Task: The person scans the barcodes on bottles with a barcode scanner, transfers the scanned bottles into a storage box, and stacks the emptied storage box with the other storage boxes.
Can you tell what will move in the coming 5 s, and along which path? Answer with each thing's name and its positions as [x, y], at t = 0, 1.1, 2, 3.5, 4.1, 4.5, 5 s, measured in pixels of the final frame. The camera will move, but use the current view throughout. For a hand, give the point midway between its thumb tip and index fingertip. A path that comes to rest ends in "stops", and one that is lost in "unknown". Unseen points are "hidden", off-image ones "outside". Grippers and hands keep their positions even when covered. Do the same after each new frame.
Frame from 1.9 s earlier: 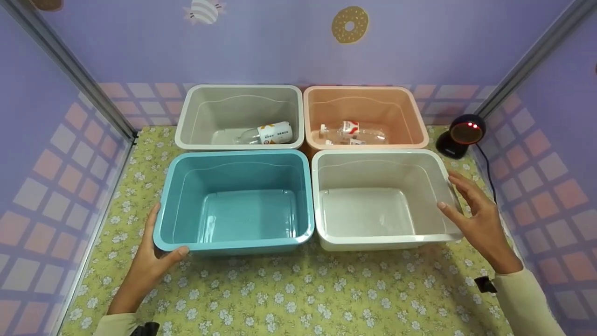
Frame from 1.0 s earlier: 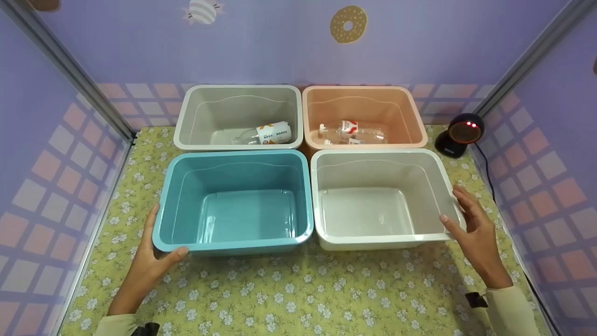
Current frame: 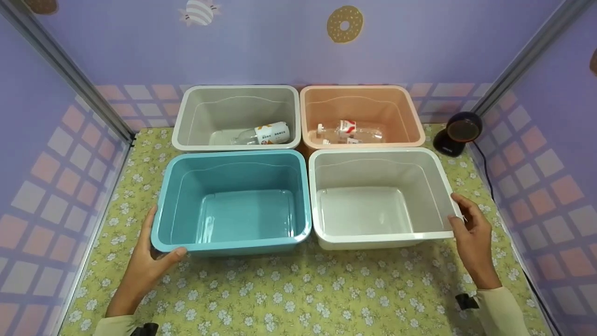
white plastic storage box: [382, 196] [401, 199] [404, 198] stops
left hand: [166, 221] [187, 211] [251, 208] [308, 200] [334, 201] [341, 206] [346, 213]
right hand: [448, 200] [469, 204] [470, 205] [472, 206] stops

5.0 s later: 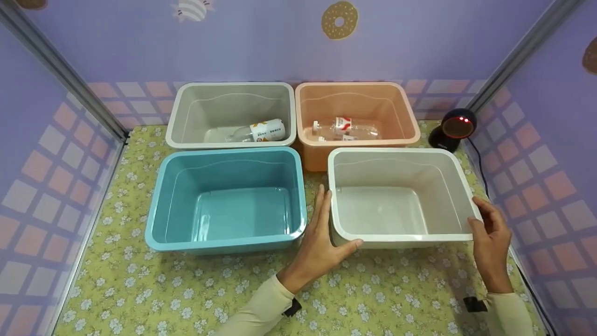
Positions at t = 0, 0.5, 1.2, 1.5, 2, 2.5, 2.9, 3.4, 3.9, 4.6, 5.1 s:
white plastic storage box: [401, 196] [402, 196] [401, 196] [401, 196] [403, 196] [409, 192] [416, 191] [419, 186] [417, 181] [404, 172] [401, 165]
left hand: [342, 210] [339, 212] [343, 211] [341, 211] [343, 209] [344, 205] [348, 202] [347, 197] [340, 190] [323, 182] [313, 175]
right hand: [470, 203] [469, 203] [469, 211] [466, 217] [465, 221] [477, 221] [487, 220] [497, 216] [499, 212] [491, 203] [492, 194]

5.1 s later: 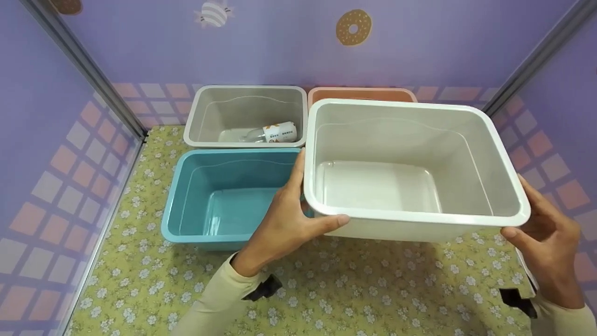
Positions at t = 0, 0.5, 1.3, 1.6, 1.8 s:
white plastic storage box: [410, 167] [388, 161] [332, 161] [319, 159] [311, 160]
left hand: [324, 173] [299, 171] [246, 172] [232, 173] [225, 173]
right hand: [501, 198] [480, 192] [428, 184] [412, 182] [403, 182]

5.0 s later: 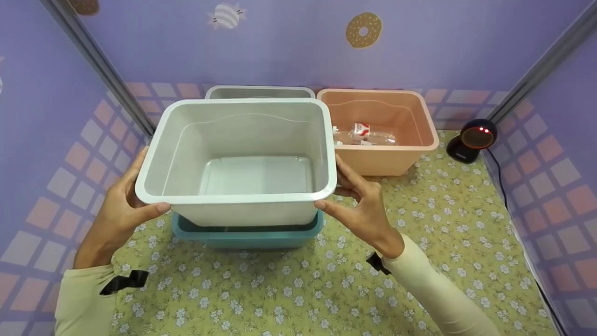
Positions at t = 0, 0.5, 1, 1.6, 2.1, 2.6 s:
white plastic storage box: [241, 157] [242, 165] [244, 173] [245, 178] [246, 182] [247, 185]
left hand: [157, 172] [161, 181] [167, 189] [171, 192] [174, 197] [177, 202]
right hand: [322, 174] [321, 184] [317, 192] [316, 198] [315, 201] [313, 206]

